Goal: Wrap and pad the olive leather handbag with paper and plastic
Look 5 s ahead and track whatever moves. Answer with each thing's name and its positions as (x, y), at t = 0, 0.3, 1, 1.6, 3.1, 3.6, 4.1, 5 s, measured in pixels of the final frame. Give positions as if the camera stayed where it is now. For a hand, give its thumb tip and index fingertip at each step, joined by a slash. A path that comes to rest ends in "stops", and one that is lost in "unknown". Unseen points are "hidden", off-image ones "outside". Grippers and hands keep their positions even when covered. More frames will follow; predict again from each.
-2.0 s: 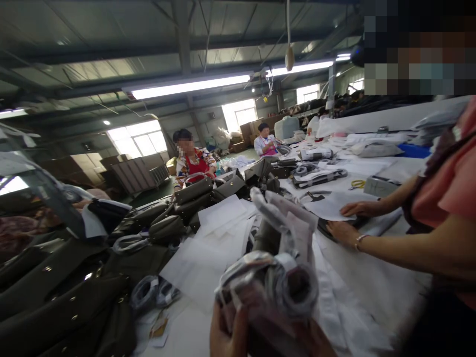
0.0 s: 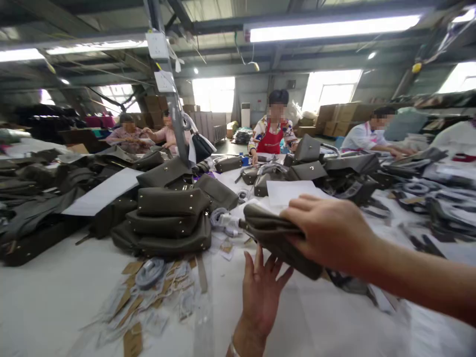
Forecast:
olive leather handbag: (281, 238) (317, 352) outside outside (291, 337) (298, 333) (296, 332) (291, 329)
white wrapping paper sheet: hidden hidden hidden hidden (282, 248) (266, 223) (267, 220) (296, 345)
left hand: (249, 254)/(269, 242) (249, 321)/(267, 313) outside/(289, 355) outside outside outside unknown
right hand: (284, 232)/(286, 228) outside (315, 356)/(310, 340) (302, 342)/outside (291, 334)/(296, 340) (274, 224)/(276, 222) (279, 222)/(276, 218) outside/(280, 340)

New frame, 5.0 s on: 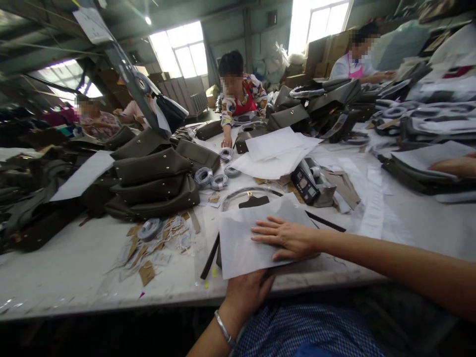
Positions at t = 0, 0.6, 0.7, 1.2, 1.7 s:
left hand: (271, 278)/(271, 259) (269, 250)/(265, 225) stops
right hand: (275, 263)/(253, 240) (275, 262)/(255, 238) (275, 252)/(260, 233) (276, 251)/(268, 243) (279, 249)/(270, 246)

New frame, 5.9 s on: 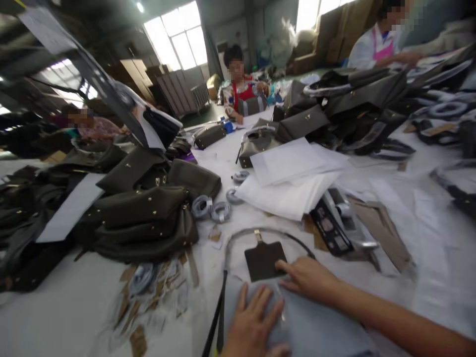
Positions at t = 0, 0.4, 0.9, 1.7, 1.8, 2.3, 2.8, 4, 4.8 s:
olive leather handbag: (286, 312) (286, 312) (286, 312) (286, 312) (285, 310) (283, 315) (282, 314) (276, 315) (279, 298)
white wrapping paper sheet: (290, 322) (287, 321) (287, 319) (288, 319) (290, 318) (290, 320) (287, 327) (276, 316) (276, 316)
right hand: (282, 287)/(279, 272) (296, 328)/(279, 292) (303, 349)/(280, 314) (292, 328)/(282, 318) (276, 288)/(270, 281) (276, 293)/(263, 286) (296, 327)/(275, 327) outside/(299, 327) (352, 352)/(338, 312)

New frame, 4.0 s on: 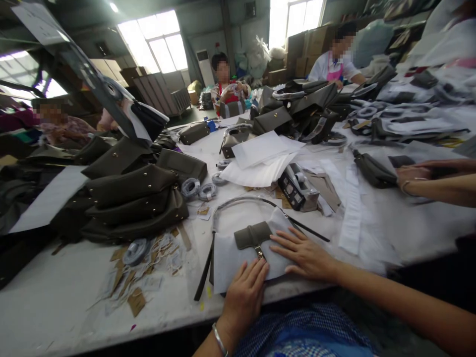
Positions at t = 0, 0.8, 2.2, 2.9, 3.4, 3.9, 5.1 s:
olive leather handbag: (254, 254) (258, 243) hidden hidden (255, 253) stops
folded white foam strip: hidden hidden (307, 143) outside (339, 240) (242, 256) (258, 259)
right hand: (283, 270)/(268, 247) (300, 251)/(295, 239) (313, 140)/(309, 138) outside (344, 227)/(345, 215) (272, 255)/(253, 246) (258, 284)/(254, 251)

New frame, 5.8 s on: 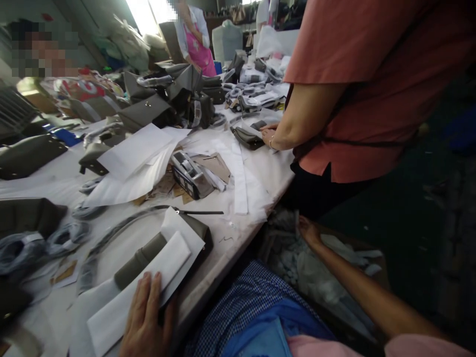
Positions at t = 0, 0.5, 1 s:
white foam roll: (297, 224) (297, 221) (280, 243)
left hand: (172, 297)/(156, 276) (173, 298)/(161, 273) (160, 311)/(161, 275)
right hand: (287, 219)/(285, 217) (296, 206)/(298, 205) (279, 261)/(269, 253)

